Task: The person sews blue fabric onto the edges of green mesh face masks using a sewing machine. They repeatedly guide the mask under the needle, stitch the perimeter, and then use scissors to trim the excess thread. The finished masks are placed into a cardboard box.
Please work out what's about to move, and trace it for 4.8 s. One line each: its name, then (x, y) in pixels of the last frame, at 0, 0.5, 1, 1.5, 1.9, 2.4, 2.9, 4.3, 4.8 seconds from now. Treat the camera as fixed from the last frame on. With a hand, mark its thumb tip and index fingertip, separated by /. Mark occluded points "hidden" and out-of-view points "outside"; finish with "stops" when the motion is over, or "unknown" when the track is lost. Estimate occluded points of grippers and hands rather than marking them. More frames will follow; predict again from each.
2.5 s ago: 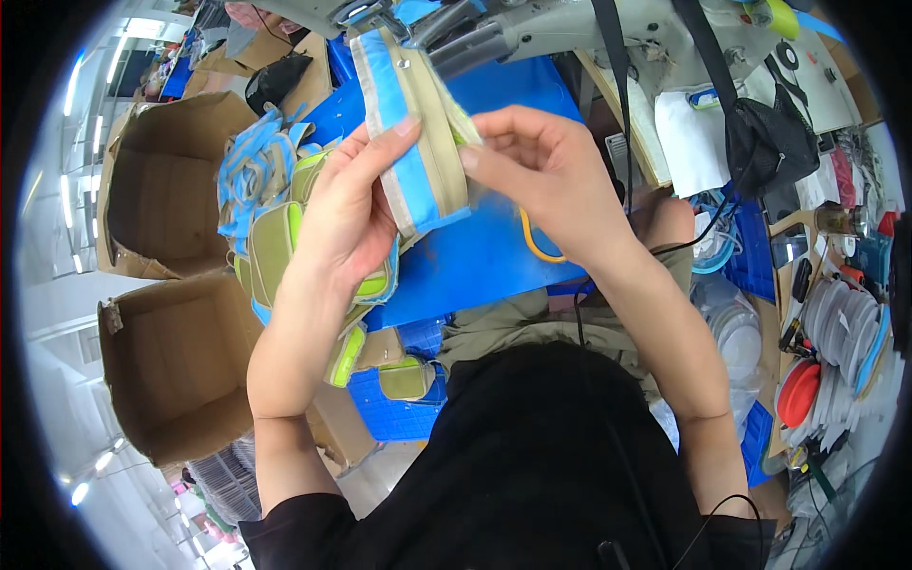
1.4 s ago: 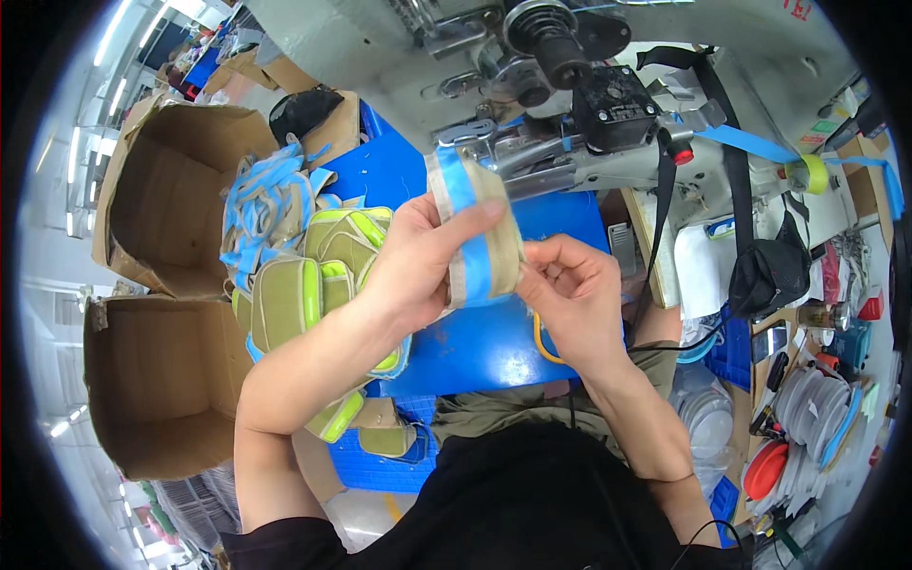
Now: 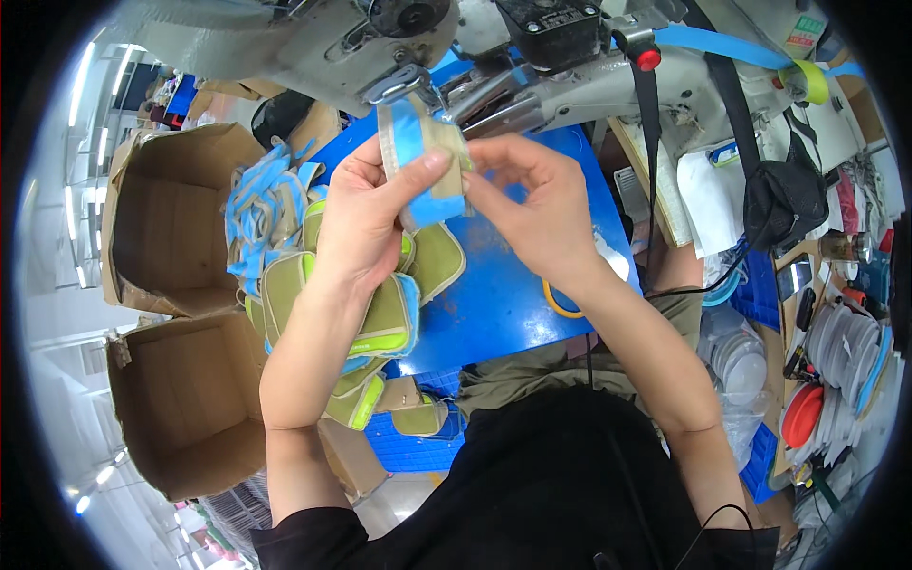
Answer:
olive and blue zippered pouch: (425, 160) (425, 157) (419, 154) (426, 158) (433, 175) (426, 179) (439, 179) (437, 168) (428, 179)
left hand: (440, 159)/(441, 141) (446, 144)/(439, 131) (424, 153)/(426, 134) (449, 151)/(434, 121) (434, 144)/(426, 125) (418, 149)/(418, 137) (446, 141)/(436, 127) (450, 132)/(450, 128) (408, 161)/(427, 147)
right hand: (467, 180)/(465, 158) (464, 164)/(464, 147) (458, 184)/(469, 161) (467, 183)/(470, 163) (462, 174)/(459, 154) (461, 186)/(455, 167) (472, 192)/(463, 172) (480, 162)/(465, 149) (476, 173)/(466, 153)

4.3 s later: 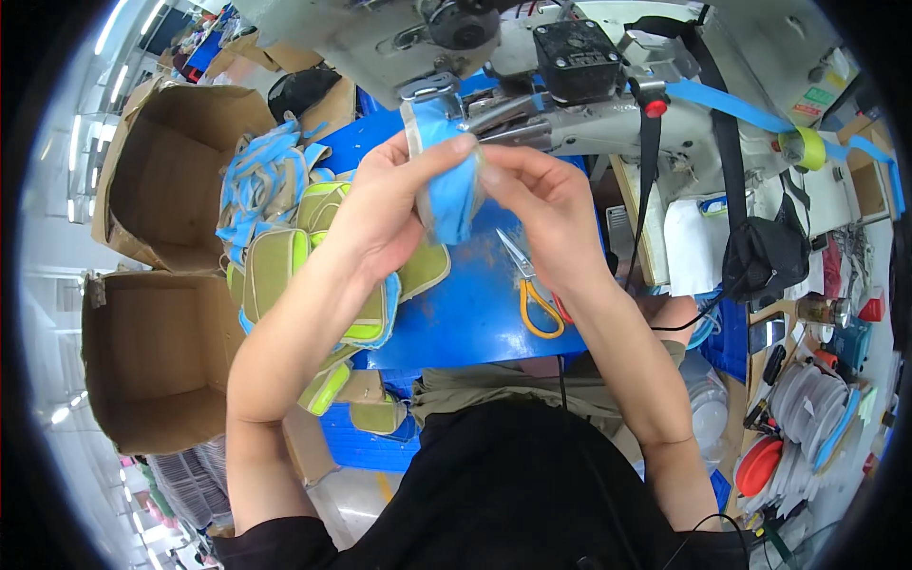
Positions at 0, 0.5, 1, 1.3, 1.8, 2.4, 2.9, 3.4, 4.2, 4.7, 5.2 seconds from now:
olive and blue zippered pouch: (445, 171) (434, 180) (442, 179) (440, 170) (447, 179) (444, 185) (443, 180) (444, 162) (438, 162) (453, 201) (456, 205)
left hand: (463, 141)/(463, 137) (420, 160)/(438, 150) (424, 166)/(437, 146) (434, 184)/(442, 164) (414, 162)/(442, 153) (410, 171)/(435, 154) (443, 175)/(439, 154) (462, 167)/(460, 151) (460, 167)/(448, 126) (471, 151)/(455, 114) (444, 139)/(442, 115)
right hand: (485, 173)/(473, 159) (479, 183)/(473, 162) (466, 195)/(465, 168) (468, 164)/(455, 164) (472, 184)/(466, 166) (470, 187)/(466, 167) (476, 193)/(470, 174) (478, 184)/(476, 168) (452, 194)/(469, 177) (470, 190)/(475, 168) (469, 195)/(470, 169)

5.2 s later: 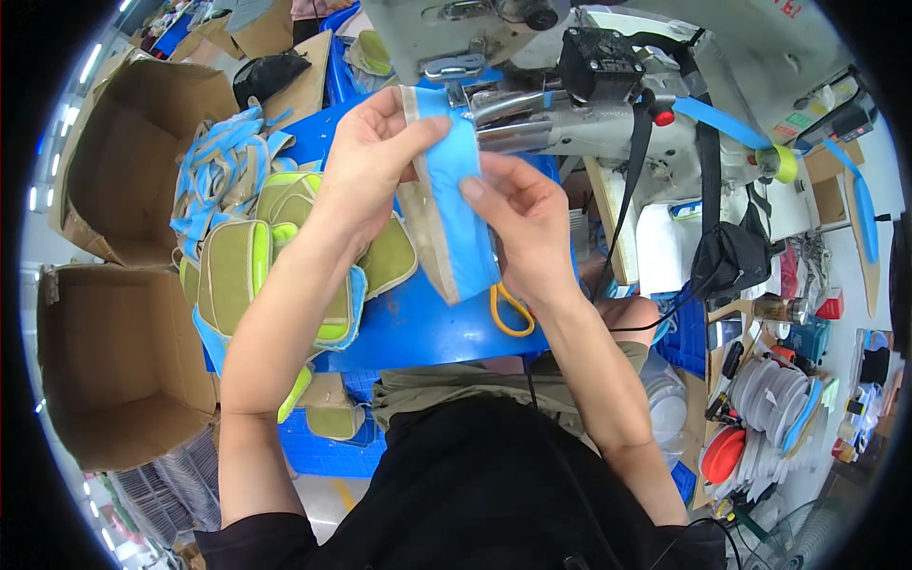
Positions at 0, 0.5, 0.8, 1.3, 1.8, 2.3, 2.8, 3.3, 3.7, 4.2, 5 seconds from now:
olive and blue zippered pouch: (449, 197) (444, 211) (447, 200) (455, 201) (446, 208) (424, 168) (436, 140) (436, 135) (388, 228) (419, 278) (392, 278)
scissors with red and orange handles: (506, 299) (506, 299) (506, 299) (506, 299) (506, 299) (506, 299) (506, 299) (506, 299) (506, 299) (534, 291) (527, 288)
left hand: (445, 126)/(441, 103) (436, 110)/(437, 88) (423, 104)/(425, 88) (436, 115)/(433, 86) (435, 117)/(436, 90) (404, 58)/(419, 54) (406, 103)/(431, 110) (427, 146)/(428, 144) (379, 246)/(388, 235) (343, 258)/(374, 247) (309, 288)/(345, 262)
right hand: (465, 186)/(464, 160) (479, 172)/(464, 152) (555, 150)/(540, 135) (477, 170)/(473, 156) (475, 166)/(457, 157) (477, 152)/(464, 149) unknown

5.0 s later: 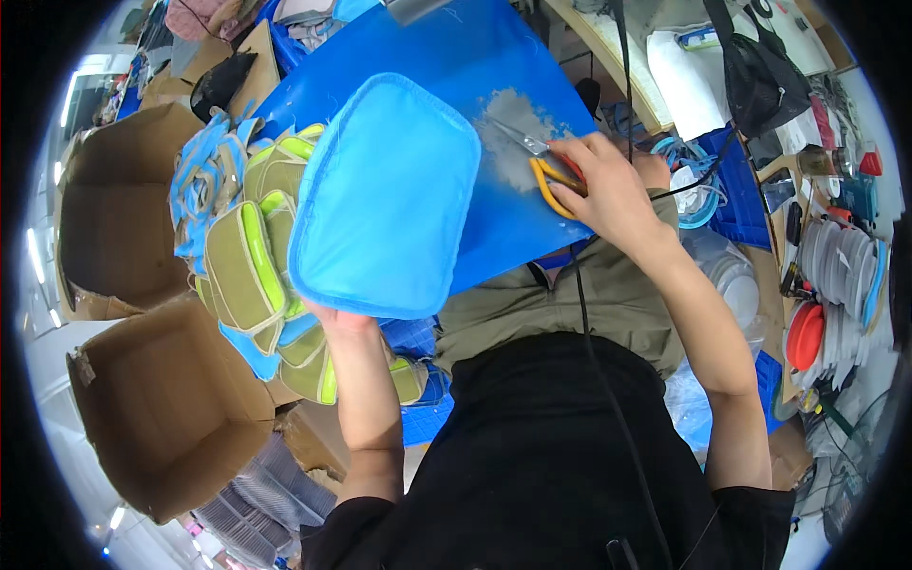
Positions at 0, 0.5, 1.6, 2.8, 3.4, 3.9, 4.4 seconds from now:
olive and blue zippered pouch: (385, 199) (392, 197) (527, 248) (548, 241) (574, 263) (556, 259) (534, 246)
left hand: (298, 243)/(325, 200) (316, 254)/(335, 199) (454, 222)/(465, 202) (529, 208)/(522, 199) (501, 245)/(550, 236) (485, 257)/(531, 248) (528, 211)/(539, 212)
right hand: (554, 191)/(564, 154) outside/(535, 534) (557, 174)/(575, 199) (570, 187)/(574, 210) (630, 152)/(619, 187) (623, 159)/(627, 207) (526, 207)/(536, 198)

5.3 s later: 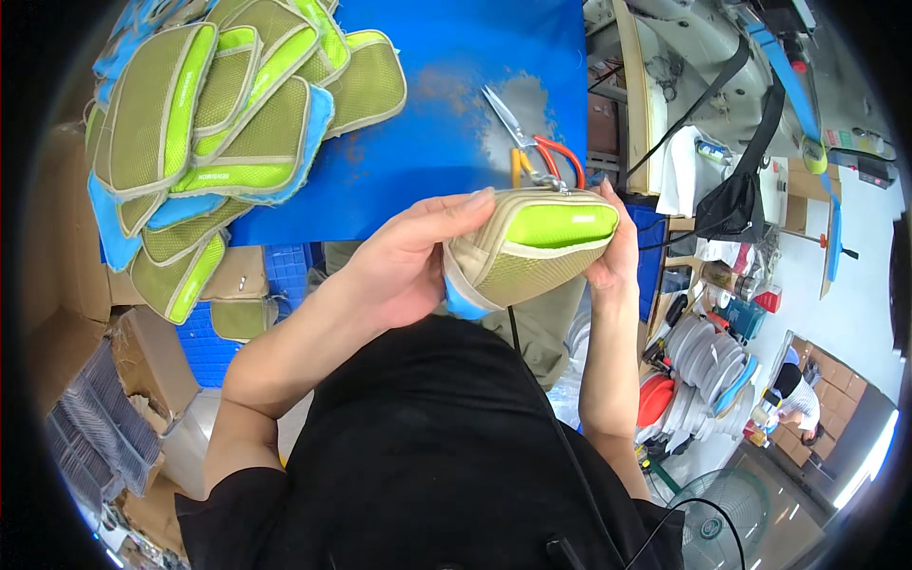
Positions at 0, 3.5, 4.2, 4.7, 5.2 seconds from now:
olive and blue zippered pouch: (527, 249) outside stops

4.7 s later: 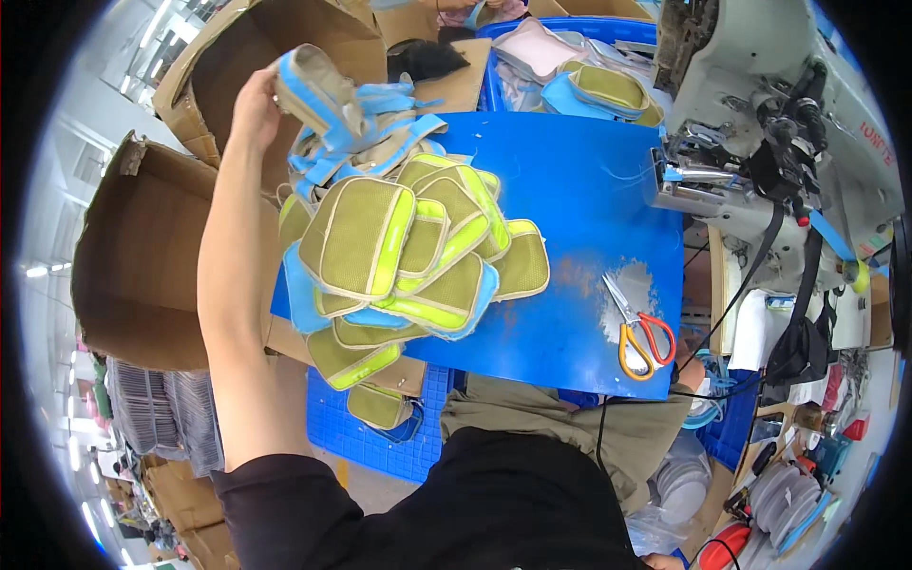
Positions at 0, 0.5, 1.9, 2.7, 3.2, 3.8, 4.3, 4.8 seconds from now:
blue and beige zippered fabric loop: (319, 97) (333, 116) (569, 302) (553, 297) (532, 307) (532, 300) (573, 300) (582, 327)
left hand: (275, 73)/(288, 69) (242, 88)/(262, 74) (509, 160)/(549, 166) (516, 200)/(535, 202) (493, 225)/(517, 225) (492, 201)/(514, 202) (499, 198)/(548, 196) (561, 273)/(586, 258)
right hand: (626, 553)/(624, 548) outside/(616, 569) (569, 419)/(581, 409) (686, 567)/(691, 509) outside/(645, 538) (556, 387)/(563, 376) (604, 387)/(615, 385) (588, 358)/(601, 332)

